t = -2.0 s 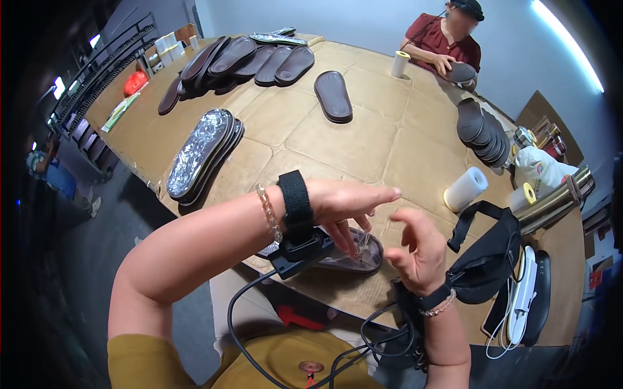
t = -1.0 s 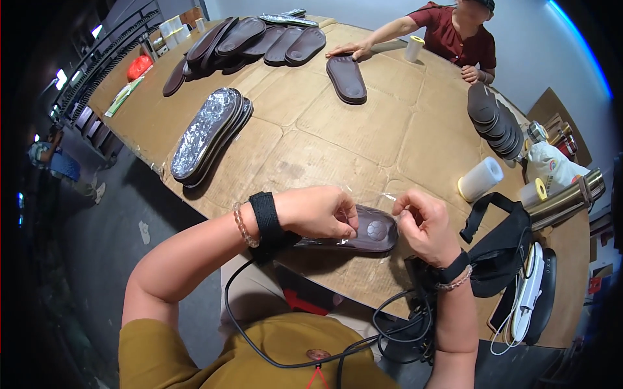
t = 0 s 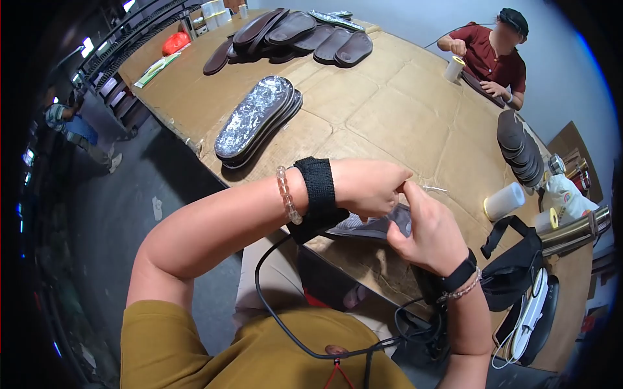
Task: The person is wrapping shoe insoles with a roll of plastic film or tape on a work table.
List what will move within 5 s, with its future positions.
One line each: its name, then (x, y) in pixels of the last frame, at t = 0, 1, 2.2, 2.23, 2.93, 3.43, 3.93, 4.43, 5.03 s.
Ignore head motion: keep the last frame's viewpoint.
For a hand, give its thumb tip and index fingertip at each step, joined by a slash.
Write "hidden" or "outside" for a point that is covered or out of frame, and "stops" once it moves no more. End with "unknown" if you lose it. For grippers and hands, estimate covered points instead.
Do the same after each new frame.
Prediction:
brown insole with clear film: (372, 224) (360, 213) (358, 214) (358, 212) stops
left hand: (385, 200)/(404, 179) (347, 165)/(348, 162) (343, 188)/(338, 177) (340, 187)/(338, 178) (330, 180)/(334, 176) (338, 201)/(336, 194) (333, 187)/(335, 183) stops
right hand: (393, 223)/(399, 193) (368, 229)/(370, 225) (367, 236)/(367, 221) (365, 230)/(366, 217) (353, 218)/(359, 222) (360, 212)/(360, 213) (361, 197)/(355, 206) (351, 198)/(351, 205) (353, 204)/(354, 210)

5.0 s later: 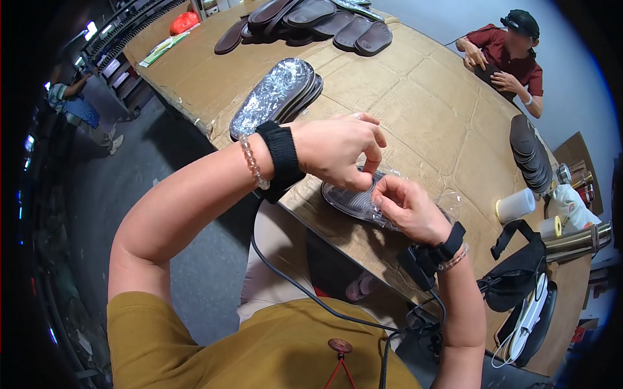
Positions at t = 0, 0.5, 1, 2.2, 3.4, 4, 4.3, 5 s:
left hand: (363, 177)/(360, 173) (370, 185)/(359, 176) (360, 199)/(356, 188) (368, 201)/(368, 194) (351, 206)/(356, 199) (353, 190)/(355, 186) (367, 195)/(367, 190) (382, 196)/(381, 192)
right hand: (376, 198)/(375, 203) (380, 194)/(375, 197) (391, 191)/(383, 203) (374, 198)/(374, 205) (380, 213)/(396, 193) (394, 228)/(402, 226) (401, 225)/(404, 218) (391, 213)/(394, 203)

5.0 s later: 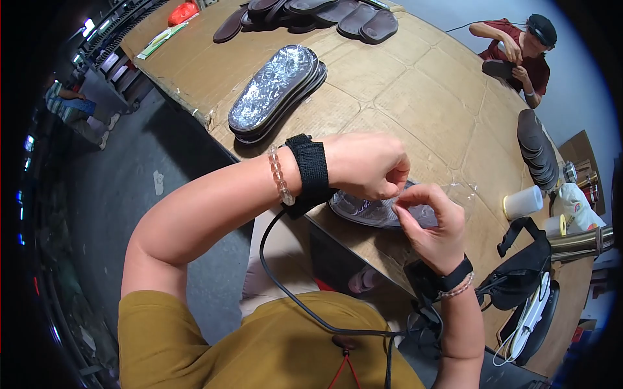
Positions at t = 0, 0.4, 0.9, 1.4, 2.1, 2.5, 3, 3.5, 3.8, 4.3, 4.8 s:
brown insole with clear film: (389, 206) (388, 198) (389, 192) (388, 189) (390, 190) (402, 197) stops
left hand: (390, 190)/(389, 186) (389, 191)/(402, 177) (378, 158)/(404, 143) (366, 209)/(377, 196) (364, 205)/(379, 177) (360, 213)/(380, 189) (405, 246)/(427, 218) (405, 242)/(434, 211) (406, 238)/(438, 206) (411, 220)/(422, 199) (374, 159)/(371, 155)
right hand: (400, 208)/(403, 198) (396, 186)/(402, 174) (396, 182)/(401, 171) (394, 156)/(385, 162) (400, 155)/(402, 152) (479, 166)/(485, 180) (441, 170)/(444, 170) (455, 178)/(464, 172) (466, 187)/(470, 186) (459, 201)/(461, 200) (455, 200)/(461, 197)

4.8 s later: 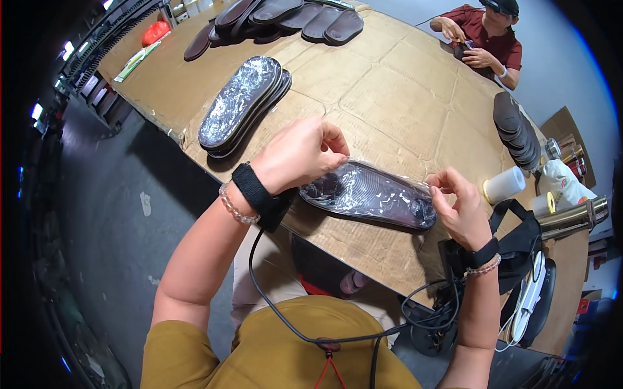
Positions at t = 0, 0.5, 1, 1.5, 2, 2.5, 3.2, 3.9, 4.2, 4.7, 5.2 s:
left hand: (340, 160)/(337, 156) (326, 180)/(329, 174) (314, 180)/(314, 173) (306, 201)/(311, 198) (291, 235)/(316, 202) (307, 244)/(311, 190) (305, 239)/(308, 185) (307, 240)/(310, 186) (330, 237)/(337, 183) (374, 221)/(376, 178) (377, 224)/(352, 166)
right hand: (428, 190)/(435, 188) (428, 203)/(426, 194) (434, 202)/(431, 194) (430, 216)/(424, 210) (403, 261)/(422, 211) (319, 266)/(354, 197) (422, 230)/(432, 219) (418, 217)/(424, 203) (384, 229)/(401, 192) (395, 223)/(418, 191) (388, 229)/(415, 180)

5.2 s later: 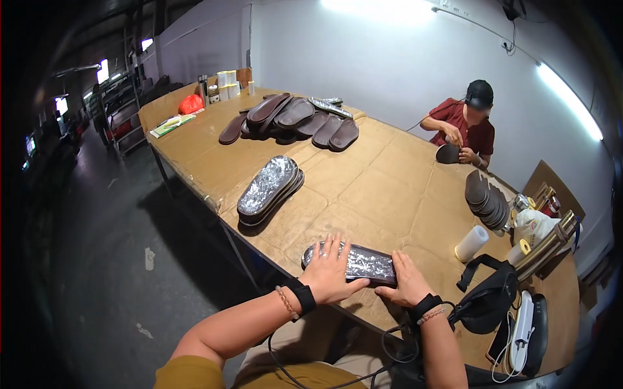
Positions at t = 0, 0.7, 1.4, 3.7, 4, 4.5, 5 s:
brown insole with clear film: (355, 264) (358, 248) (270, 179) (272, 167) stops
brown insole: (327, 131) (327, 131) (327, 131) (362, 178) stops
left hand: (365, 282)/(346, 242) (362, 284)/(341, 255) (254, 180)/(262, 181) (352, 169)/(350, 169) (346, 125)/(345, 127) (326, 136)/(320, 134) (310, 136)/(285, 121)
right hand: (376, 292)/(395, 253) (383, 280)/(402, 252) (404, 271)/(408, 245) (367, 225)/(382, 217) (389, 293)/(389, 280) (427, 326)/(431, 295) (419, 293)/(419, 274)

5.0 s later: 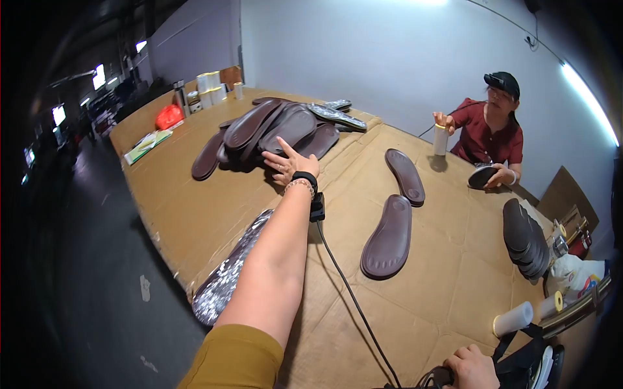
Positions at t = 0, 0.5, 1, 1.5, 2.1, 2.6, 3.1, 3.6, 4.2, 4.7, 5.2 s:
brown insole with clear film: (231, 267) (231, 267) (231, 267) (231, 267) (231, 267) (231, 267) (231, 267) (231, 267) (305, 301) (290, 267) (290, 278)
brown insole: (388, 237) (388, 237) (388, 237) (386, 233) (383, 235) (385, 233) (380, 231) (425, 273) (421, 279) (421, 279) (427, 275)
brown insole with gray underside: (316, 144) (323, 148) (328, 152) (364, 174) stops
brown insole: (291, 128) (310, 135) (313, 133) (313, 133) (313, 133) (313, 133) (310, 133) (346, 156) stops
brown insole: hidden hidden hidden hidden hidden (288, 158) (310, 160) (402, 219) (396, 216) stops
brown insole: hidden hidden hidden hidden hidden hidden (342, 139) (435, 202) stops
roll of plastic film: (513, 319) (513, 319) (513, 319) (513, 319) (513, 319) (513, 319) (513, 319) (513, 319) (513, 319) (509, 305) (507, 308)
left hand: (310, 158)/(274, 139) (301, 167)/(295, 150) (297, 172)/(280, 162) (312, 159)/(292, 144) (285, 157)/(264, 154) (278, 160)/(263, 160) (296, 162)/(294, 153) (383, 238)/(381, 218) (341, 353)/(332, 329) (281, 314)/(280, 276) (408, 310)/(396, 265)
right hand: (448, 385)/(452, 367) (443, 381)/(439, 363) (422, 336)/(419, 313) (369, 283)/(382, 240) (364, 282)/(378, 241) (365, 281)/(379, 240) (363, 273)/(377, 237) (422, 293)/(425, 300) (522, 310)/(539, 296) (497, 304)/(527, 290) (489, 309)/(529, 292)

